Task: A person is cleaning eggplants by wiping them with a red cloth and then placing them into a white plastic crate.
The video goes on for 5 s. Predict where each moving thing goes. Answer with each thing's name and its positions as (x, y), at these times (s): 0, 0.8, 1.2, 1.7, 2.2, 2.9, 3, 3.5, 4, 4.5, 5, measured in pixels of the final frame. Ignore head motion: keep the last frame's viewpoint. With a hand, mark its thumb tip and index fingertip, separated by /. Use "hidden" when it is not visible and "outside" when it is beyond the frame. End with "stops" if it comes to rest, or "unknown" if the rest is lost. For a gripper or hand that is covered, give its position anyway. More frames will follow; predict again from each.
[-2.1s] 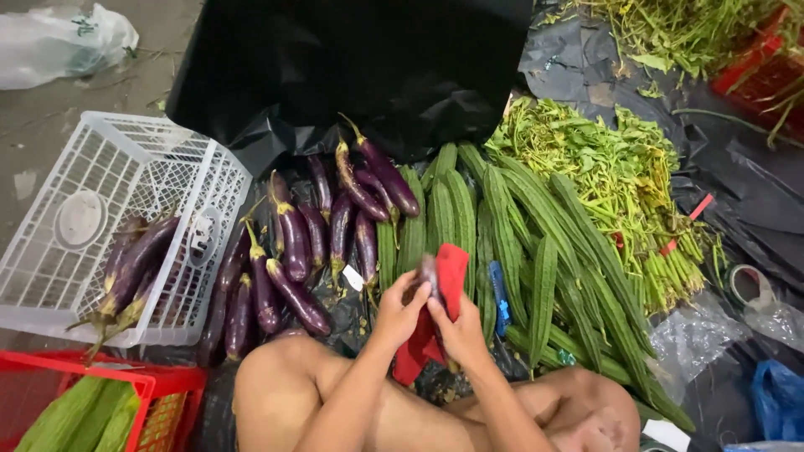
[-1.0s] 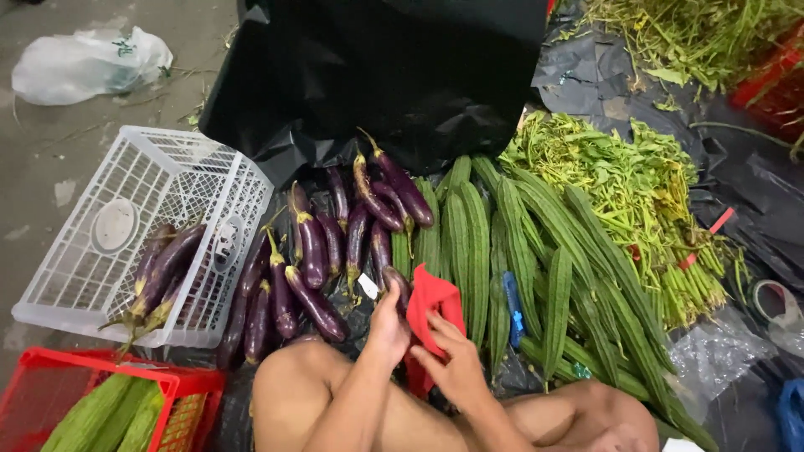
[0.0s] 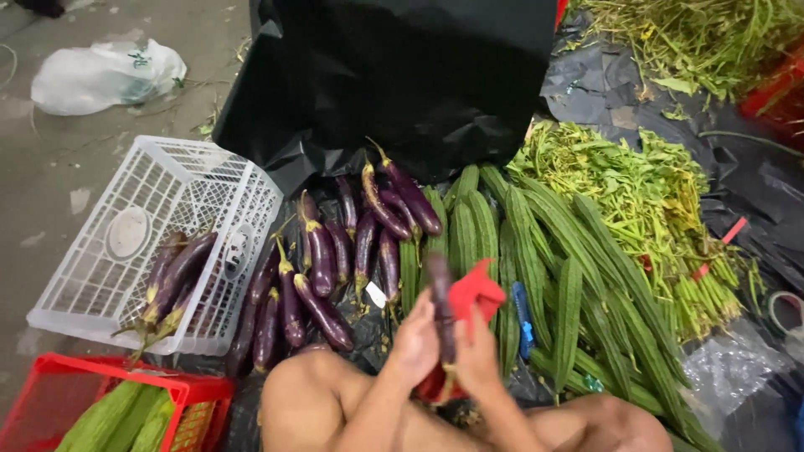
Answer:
long purple eggplant: (443, 314) (450, 338) (442, 353) (438, 330) (429, 319) (407, 332) (398, 324) (422, 341) (435, 362) (434, 341) (428, 320)
red cloth: (465, 314) (469, 307) (481, 306) (465, 314) (454, 316) (442, 343) (439, 355) (451, 346) (457, 335) (458, 336) (451, 333)
left hand: (437, 308)/(442, 287) (448, 324)/(442, 300) (448, 317)/(447, 304) (440, 311)/(440, 295) (432, 306)/(430, 289) (391, 287)/(409, 293) (379, 283)/(399, 286) (407, 289)/(432, 298) (425, 305)/(437, 301) (419, 297)/(439, 300) (416, 300)/(421, 277)
right hand: (461, 324)/(459, 305) (474, 311)/(465, 296) (460, 314)/(462, 297) (448, 329)/(437, 308) (431, 344)/(430, 318) (433, 352)/(424, 347) (442, 351)/(435, 351) (469, 328)/(451, 317) (438, 335)/(432, 309) (434, 336)/(433, 310) (428, 357)/(430, 314)

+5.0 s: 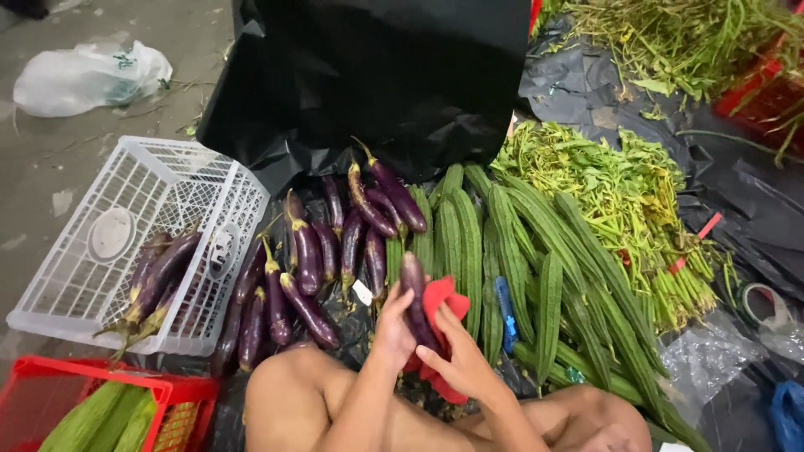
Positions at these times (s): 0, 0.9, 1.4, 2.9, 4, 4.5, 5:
long purple eggplant: (421, 314) (400, 305) (440, 319) (415, 303) (449, 333) (449, 346) (442, 324)
red cloth: (443, 326) (471, 340) (470, 309) (449, 317) (474, 320) (469, 315) (458, 310)
left hand: (410, 294)/(414, 273) (375, 283)/(391, 277) (432, 304)/(444, 290) (414, 295)/(411, 277) (444, 327)/(444, 297) (449, 336)/(442, 308) (437, 310)/(427, 290)
right hand: (422, 350)/(424, 308) (498, 315)/(494, 305) (441, 335)/(453, 312) (426, 343)/(421, 314) (464, 315)/(463, 297) (450, 312)/(455, 291) (427, 319)/(441, 291)

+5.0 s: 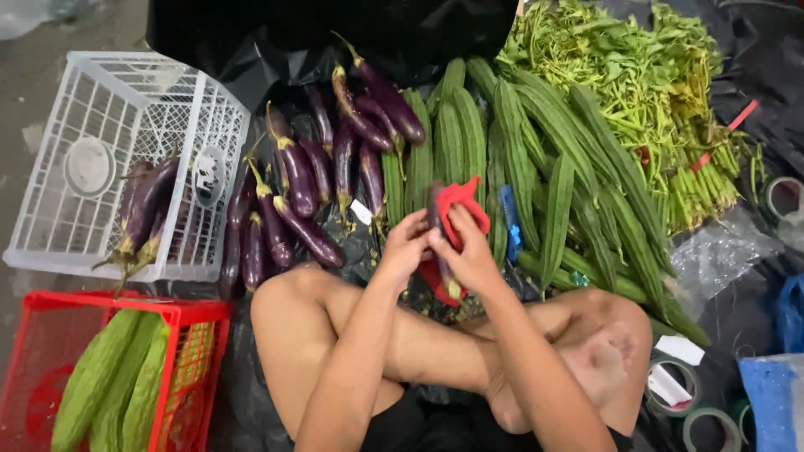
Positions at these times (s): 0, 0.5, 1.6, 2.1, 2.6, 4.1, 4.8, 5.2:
long purple eggplant: (442, 242) (434, 229) (439, 237) (441, 231) (452, 248) (423, 242) (397, 233) (400, 233)
red cloth: (459, 226) (450, 222) (495, 215) (483, 225) (475, 226) (437, 285) (429, 282) (429, 283)
left hand: (437, 229)/(425, 210) (425, 225)/(414, 203) (447, 227)/(435, 214) (441, 225)/(437, 218) (455, 234)/(455, 210) (398, 204)/(390, 185) (385, 208)/(367, 196) (381, 200)/(388, 186)
right hand: (427, 236)/(440, 208) (421, 247)/(432, 220) (550, 205)/(515, 190) (502, 215)/(480, 209) (466, 228)/(458, 224) (433, 262)/(431, 251) (431, 283)/(430, 281) (429, 275)/(427, 280)

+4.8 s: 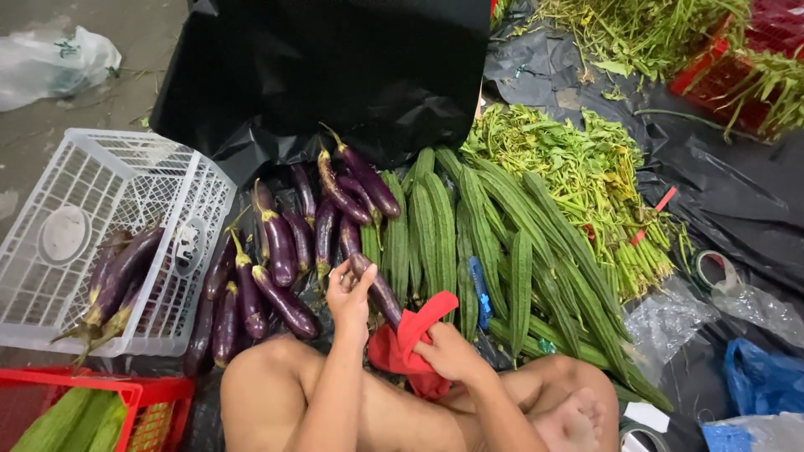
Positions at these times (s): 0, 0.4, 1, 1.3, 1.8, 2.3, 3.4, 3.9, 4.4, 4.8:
long purple eggplant: (382, 296) (385, 296) (406, 309) (424, 317) (413, 305) (394, 294) (422, 320) (418, 291) (401, 314) (428, 342)
red cloth: (413, 344) (413, 345) (447, 297) (465, 281) (444, 295) (425, 308) (457, 289) (442, 302) (435, 309) (460, 289)
left hand: (371, 272)/(354, 261) (367, 265)/(374, 252) (418, 286)/(412, 263) (432, 305)/(426, 272) (408, 285)/(403, 263) (388, 276)/(393, 266) (431, 304)/(424, 275) (408, 291)/(406, 267) (403, 279)/(404, 273) (436, 311)/(439, 296)
right hand: (415, 345)/(414, 343) (413, 337)/(411, 343) (442, 304)/(436, 295) (444, 294)/(438, 286) (429, 315)/(423, 310) (429, 308)/(426, 298) (438, 301)/(438, 290) (431, 315)/(429, 308) (419, 322)/(420, 308) (446, 305)/(447, 298)

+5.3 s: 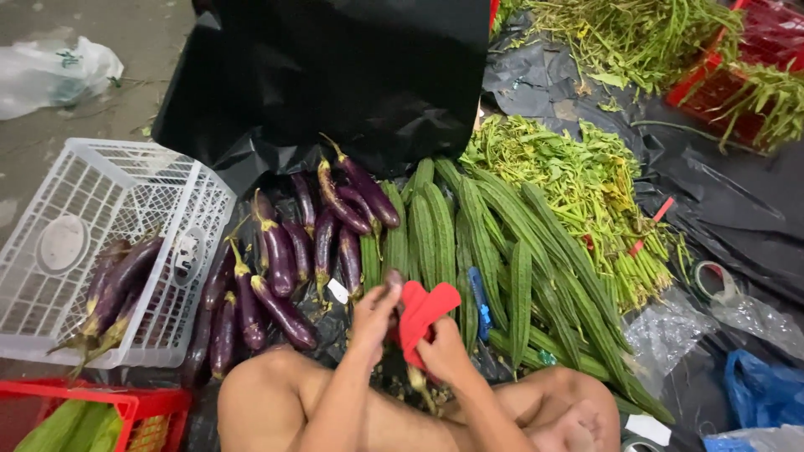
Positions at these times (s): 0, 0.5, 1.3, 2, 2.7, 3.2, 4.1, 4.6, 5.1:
long purple eggplant: (403, 323) (402, 321) (401, 307) (409, 305) (393, 292) (409, 299) (425, 294) (405, 311) (396, 283)
red cloth: (425, 314) (419, 321) (428, 325) (431, 321) (427, 326) (440, 337) (454, 298) (436, 295) (423, 317)
left hand: (400, 289)/(395, 286) (398, 292)/(389, 292) (402, 304)/(397, 278) (406, 300)/(397, 286) (387, 283)/(373, 276) (426, 337)/(393, 267) (427, 298)/(428, 300) (400, 275)/(410, 293) (384, 275)/(402, 301)
right hand: (417, 337)/(414, 326) (408, 349)/(408, 336) (418, 348)/(412, 340) (422, 344)/(417, 341) (422, 331)/(419, 320) (450, 310)/(447, 331) (431, 312)/(436, 297) (405, 337)/(403, 319) (424, 342)/(423, 329)

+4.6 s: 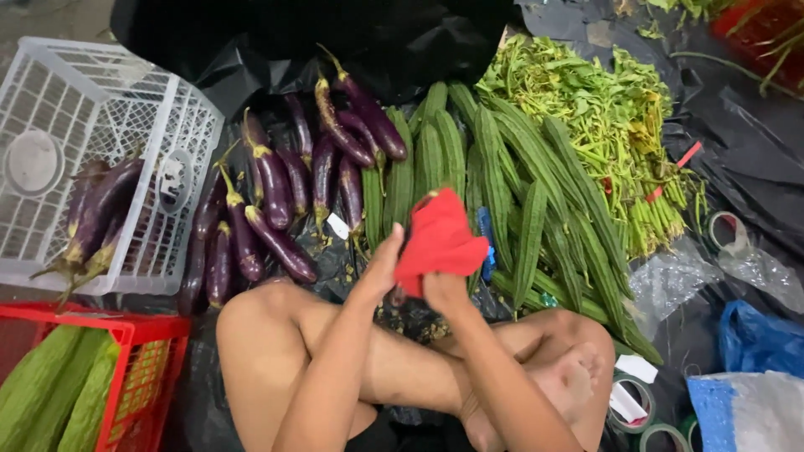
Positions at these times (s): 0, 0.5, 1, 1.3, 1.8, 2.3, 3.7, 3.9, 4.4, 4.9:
long purple eggplant: (408, 257) (400, 228) (406, 246) (389, 239) (407, 313) (399, 234) (389, 234) (410, 238) (421, 310) (420, 308)
red cloth: (441, 242) (426, 264) (453, 256) (432, 276) (451, 246) (428, 256) (431, 260) (436, 263) (450, 251) (459, 252)
left hand: (406, 221)/(414, 239) (388, 220)/(406, 247) (400, 215)/(410, 228) (383, 220)/(388, 233) (433, 252)/(436, 255) (390, 226)/(397, 227) (375, 223)/(392, 232) (400, 230)/(409, 236) (436, 277)/(440, 269) (438, 277)/(445, 284)
right hand: (407, 284)/(405, 266) (426, 290)/(425, 276) (451, 319)/(449, 308) (464, 337)/(462, 328) (451, 326)/(451, 321) (410, 274)/(413, 277) (440, 255)/(436, 254) (446, 251)/(441, 248) (472, 249)/(469, 237) (480, 237)/(475, 226)

